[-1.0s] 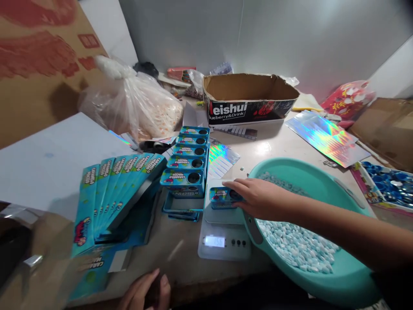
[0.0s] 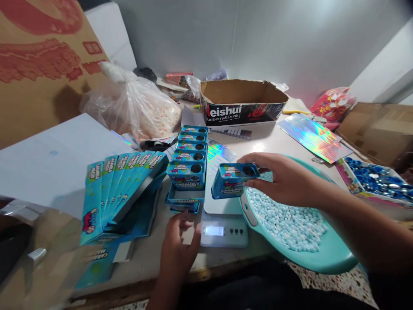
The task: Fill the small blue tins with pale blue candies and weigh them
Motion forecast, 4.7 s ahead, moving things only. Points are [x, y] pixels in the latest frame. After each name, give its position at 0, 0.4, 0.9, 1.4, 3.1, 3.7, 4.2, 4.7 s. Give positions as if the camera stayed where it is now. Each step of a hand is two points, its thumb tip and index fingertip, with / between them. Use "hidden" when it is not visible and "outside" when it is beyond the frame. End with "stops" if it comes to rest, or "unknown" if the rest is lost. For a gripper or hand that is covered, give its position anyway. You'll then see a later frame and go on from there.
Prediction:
small blue candy tin: [235, 179] [223, 192] [223, 192] [225, 191] [260, 183] [249, 196] [224, 191] [224, 188]
left hand: [197, 224]/[187, 212] [196, 223]/[188, 214] [199, 222]/[197, 218] [199, 223]/[198, 219] [266, 202]/[255, 177] [263, 227]/[249, 192] [179, 261]/[181, 242] [187, 249]/[187, 238]
right hand: [245, 182]/[237, 167] [230, 195]/[224, 183] [226, 197]/[218, 172] [226, 192]/[221, 179] unknown

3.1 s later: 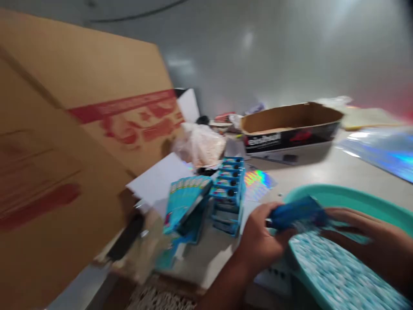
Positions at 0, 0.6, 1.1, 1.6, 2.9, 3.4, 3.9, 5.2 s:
small blue candy tin: [298, 215] [285, 228] [259, 217] [260, 214] [255, 208] [305, 199] [302, 198] [261, 209]
left hand: [297, 236]/[284, 206] [294, 264]/[277, 220] [215, 273]/[218, 255] [223, 266]/[223, 255] unknown

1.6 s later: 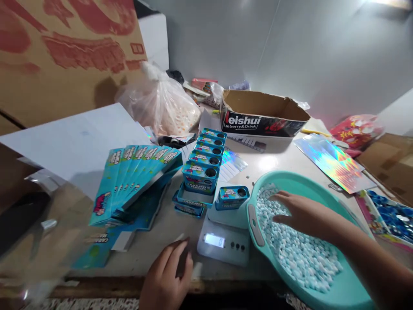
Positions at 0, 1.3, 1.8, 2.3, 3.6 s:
small blue candy tin: [232, 197] [231, 191] [279, 185] [277, 184] [235, 192]
right hand: [273, 216]/[266, 202] [236, 198]/[236, 184] [296, 194]/[285, 182] [290, 187]/[291, 180] [278, 226]/[266, 209]

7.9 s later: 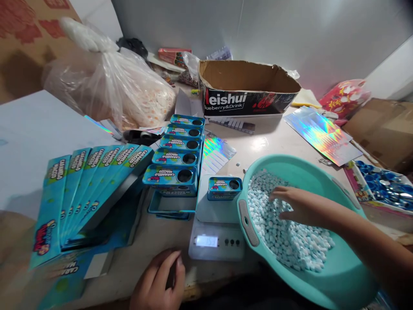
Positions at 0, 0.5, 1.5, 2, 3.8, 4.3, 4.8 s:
small blue candy tin: [225, 188] [225, 188] [251, 174] [240, 178] hidden hidden [225, 184]
right hand: [280, 213]/[268, 203] [272, 195]/[268, 195] [274, 189]/[268, 176] [260, 195]/[263, 178] unknown

